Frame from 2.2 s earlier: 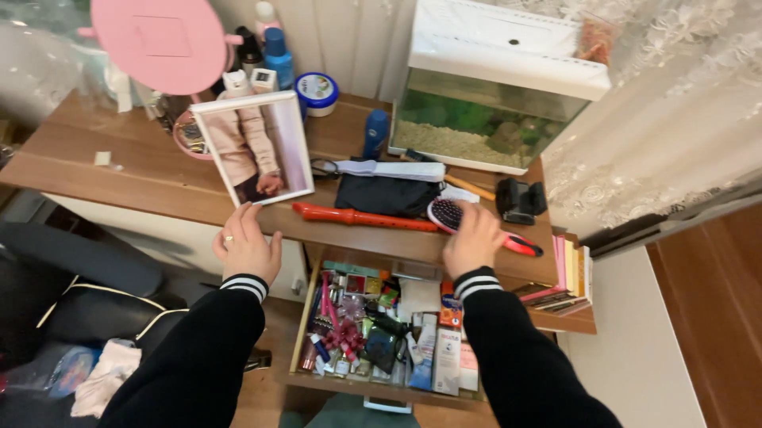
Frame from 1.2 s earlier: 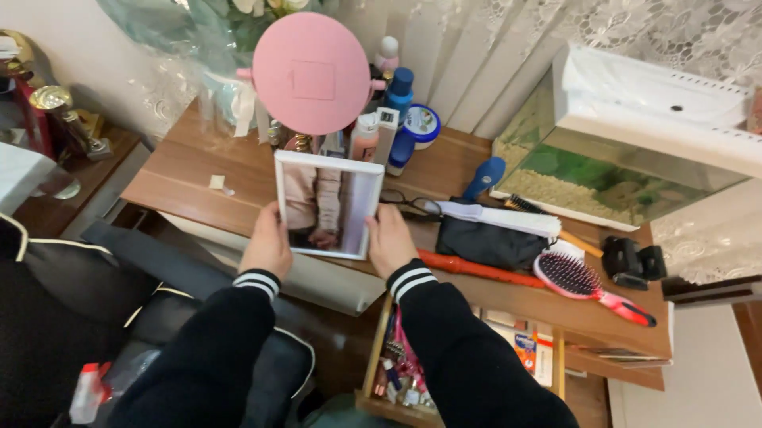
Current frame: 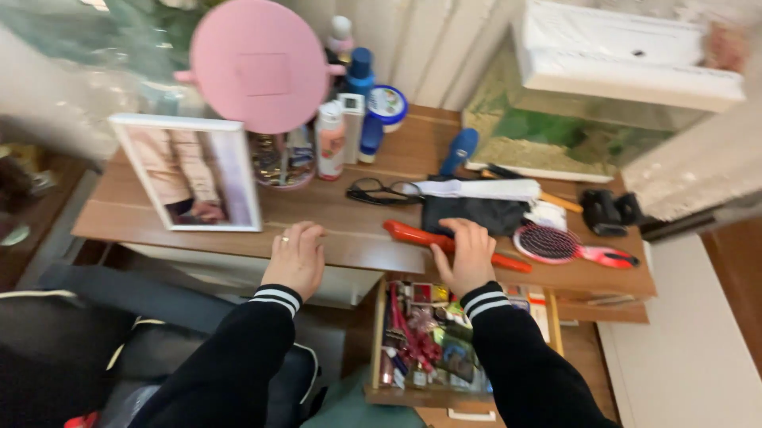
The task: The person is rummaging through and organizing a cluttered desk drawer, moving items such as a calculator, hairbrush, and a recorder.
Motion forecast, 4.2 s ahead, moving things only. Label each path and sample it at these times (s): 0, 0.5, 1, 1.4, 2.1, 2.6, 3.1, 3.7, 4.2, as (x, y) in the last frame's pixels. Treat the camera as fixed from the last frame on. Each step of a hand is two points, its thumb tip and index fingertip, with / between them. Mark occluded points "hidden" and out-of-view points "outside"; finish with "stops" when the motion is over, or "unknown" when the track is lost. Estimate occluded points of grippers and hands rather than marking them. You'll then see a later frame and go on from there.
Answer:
black mesh pouch with hair ties: (457, 357) (457, 357) (457, 357) (457, 357) (457, 357) (463, 362) (399, 362) (392, 356) (406, 355)
dark pink scrunchie with flower clip: (420, 345) (420, 345) (420, 345) (420, 345) (420, 345) (420, 345) (424, 353) (417, 348) (451, 350)
pink razor: (410, 329) (410, 329) (410, 329) (410, 329) (410, 329) (410, 329) (410, 329) (410, 329) (427, 331)
left hand: (319, 247)/(321, 232) (413, 303)/(428, 289) (448, 380)/(440, 374) (460, 392)/(454, 394) (451, 394)/(447, 394) (432, 386)/(432, 384) (402, 369)/(389, 361) (398, 357)/(384, 349) (409, 352)/(392, 355)
right hand: (434, 247)/(442, 222) (503, 305)/(500, 289) (525, 394)/(519, 388) (537, 402)/(531, 403) (494, 381)/(493, 380) (474, 368)/(475, 364) (426, 352)/(438, 323) (417, 360)/(418, 333) (456, 357)/(451, 336)

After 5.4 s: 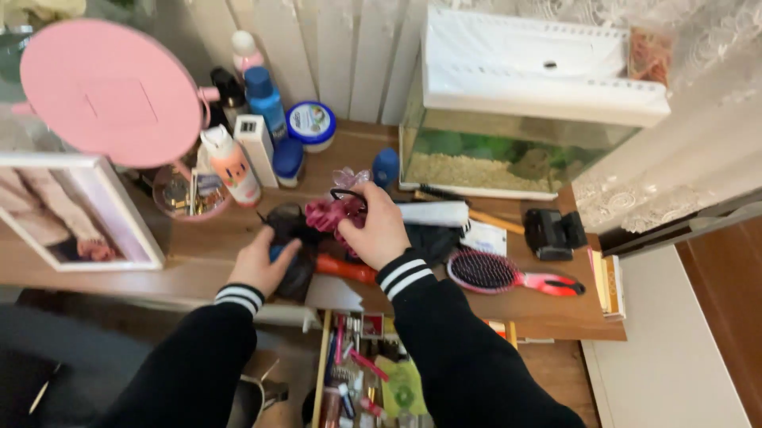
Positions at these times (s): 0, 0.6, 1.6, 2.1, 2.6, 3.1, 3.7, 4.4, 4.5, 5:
dark pink scrunchie with flower clip: (333, 214) (330, 178) (327, 191) stops
white Balatus medicine box: (479, 394) (479, 394) (479, 394) (479, 394) (479, 394) (479, 394) (478, 382) (432, 366) (421, 371) (397, 391)
pink and white La Rive perfume box: (503, 401) (503, 401) (503, 401) (503, 401) (503, 401) (503, 401) (503, 401) (503, 401) (503, 401) (487, 398)
left hand: (299, 243)/(278, 243) (300, 238)/(283, 226) (249, 272)/(231, 260) (328, 369)/(310, 356) (374, 427)/(358, 406) outside/(371, 413) outside/(392, 412) (439, 388)/(412, 379) (428, 379)/(398, 377) (403, 389)/(375, 386)
right hand: (343, 219)/(349, 194) (341, 184)/(354, 158) (381, 262)/(386, 239) (462, 387)/(451, 372) (464, 427)/(457, 419) (467, 414)/(465, 406) (452, 414)/(484, 383) (430, 411)/(445, 377) (438, 394)/(448, 375) (478, 401)/(498, 399)

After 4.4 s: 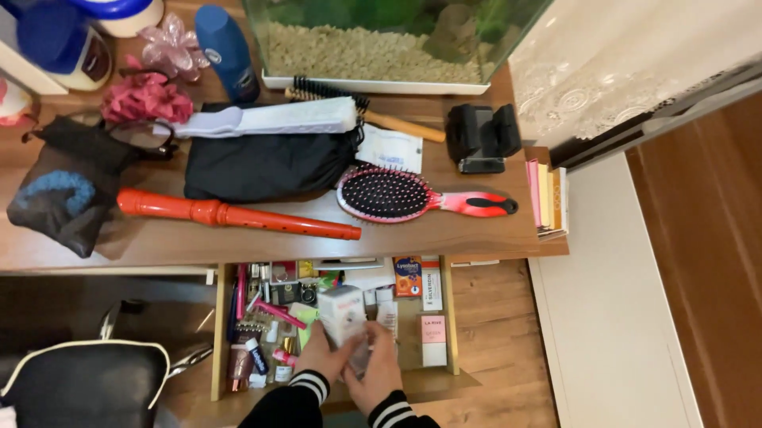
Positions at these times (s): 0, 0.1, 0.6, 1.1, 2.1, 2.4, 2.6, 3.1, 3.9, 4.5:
white Balatus medicine box: (343, 319) (332, 324) (301, 352) (304, 382) outside outside outside outside stops
pink and white La Rive perfume box: (433, 340) (433, 340) (425, 332) (416, 320) (12, 247) outside outside outside stops
left hand: (359, 338)/(333, 329) (347, 329)/(318, 328) (314, 346)/(289, 342) (310, 366)/(297, 362) outside outside outside outside (303, 364)/(304, 368) (339, 374)/(332, 359)
right hand: (347, 365)/(366, 325) (358, 344)/(372, 321) (415, 336)/(436, 332) (409, 332)/(429, 309) outside/(26, 217) outside outside outside/(31, 195) (393, 366)/(388, 367) (367, 276)/(373, 250)

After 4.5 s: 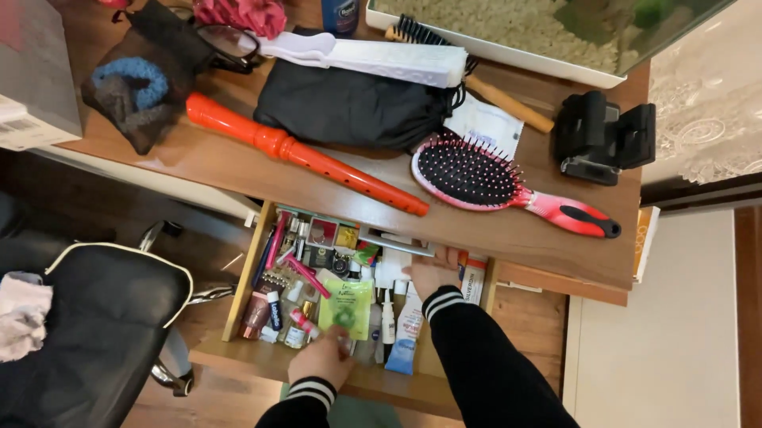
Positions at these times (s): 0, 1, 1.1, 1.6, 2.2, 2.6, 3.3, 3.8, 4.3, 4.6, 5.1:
white tissue packet: (396, 264) (380, 299) (374, 302) (366, 306) (361, 294) (417, 301) (404, 312) (394, 318) (455, 285) (427, 106) (367, 68)
orange medicine box: (460, 262) (460, 262) (460, 262) (450, 266) (436, 273) (387, 321) (377, 323) (368, 330) (392, 283) (366, 121) (421, 53)
white Silverdin box with red stripe: (474, 281) (474, 281) (474, 281) (474, 281) (474, 281) (474, 281) (451, 273) (414, 289) (466, 132) (445, 49) (463, 65)
left hand: (351, 359)/(346, 340) (377, 308)/(368, 311) (370, 309)/(357, 324) (363, 314)/(355, 324) (356, 306)/(342, 293) (398, 313)/(379, 310) (389, 312)/(374, 307) (369, 306)/(361, 306) (404, 244)/(402, 240) (388, 62)/(349, 98) (422, 12)/(359, 67)
right hand: (403, 267)/(415, 242) (428, 271)/(460, 259) (429, 267)/(459, 258) (431, 260)/(449, 263) (421, 272)/(449, 258) (425, 293)/(409, 294) (437, 276)/(468, 284) (414, 316)/(441, 297) (470, 179)/(511, 134) (435, 92)/(468, 53) (443, 74)/(465, 20)

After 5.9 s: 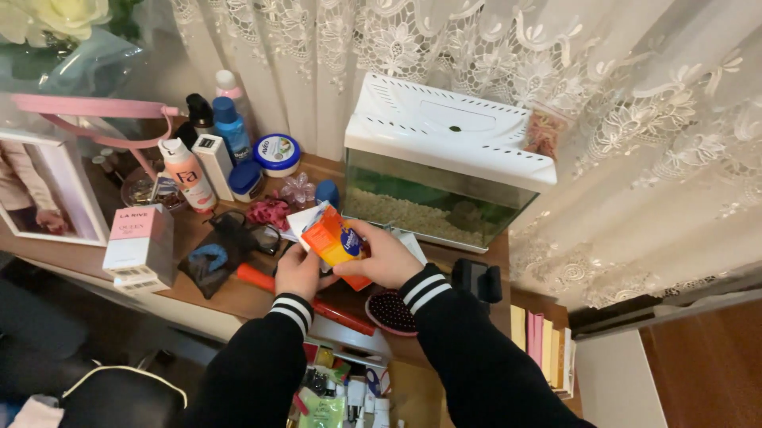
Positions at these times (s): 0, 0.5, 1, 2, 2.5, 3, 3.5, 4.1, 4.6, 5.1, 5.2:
white tissue packet: (305, 222) (297, 250) (294, 245) stops
orange medicine box: (337, 244) (335, 232) (338, 226) stops
white and blue cream tube: outside outside outside outside (378, 413) (355, 404) (298, 323) (282, 217) (259, 203) (237, 208) (237, 208)
left hand: (324, 241)/(318, 241) (278, 256)/(274, 270) (277, 301)/(297, 317) (322, 415)/outside (354, 398)/(359, 397) (352, 370)/(357, 362) (266, 305)/(266, 277) (222, 235)/(235, 232) (244, 252)/(244, 241) (252, 269)/(257, 267) (261, 287)/(267, 284)
right hand: (330, 274)/(342, 225) (341, 253)/(343, 215) (356, 322)/(338, 313) outside/(395, 426) (380, 424)/(384, 415) (345, 401)/(345, 388) (291, 309)/(292, 298) (286, 194)/(308, 194) (262, 192)/(287, 194) (259, 216)/(273, 205) (266, 241)/(275, 230)

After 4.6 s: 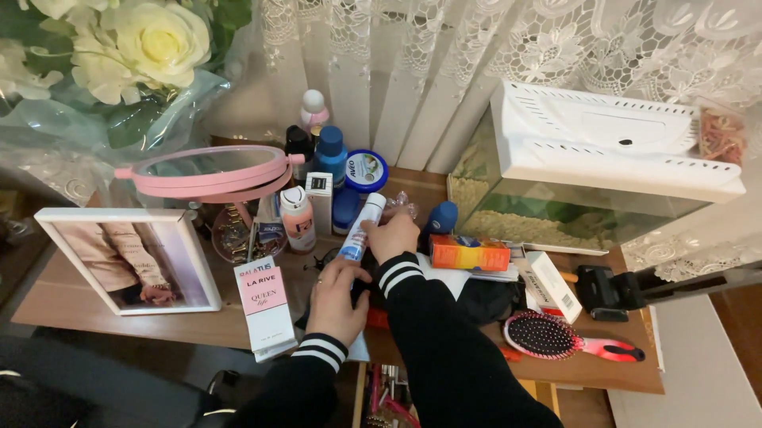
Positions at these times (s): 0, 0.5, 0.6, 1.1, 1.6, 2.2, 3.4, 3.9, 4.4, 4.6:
white and blue cream tube: (360, 233) (352, 247) (352, 247) (352, 247) (352, 247) (352, 247) (352, 247) hidden hidden hidden
green face mask sachet: outside outside outside outside outside outside outside outside outside (462, 427)
left hand: (365, 293)/(365, 283) (385, 314)/(393, 312) (396, 330)/(404, 327) (406, 389)/(419, 384) outside outside outside outside outside outside
right hand: (365, 222)/(387, 218) (395, 260)/(404, 244) (413, 288)/(416, 274) (460, 379)/(457, 373) outside outside outside/(458, 426) outside/(459, 427) outside outside

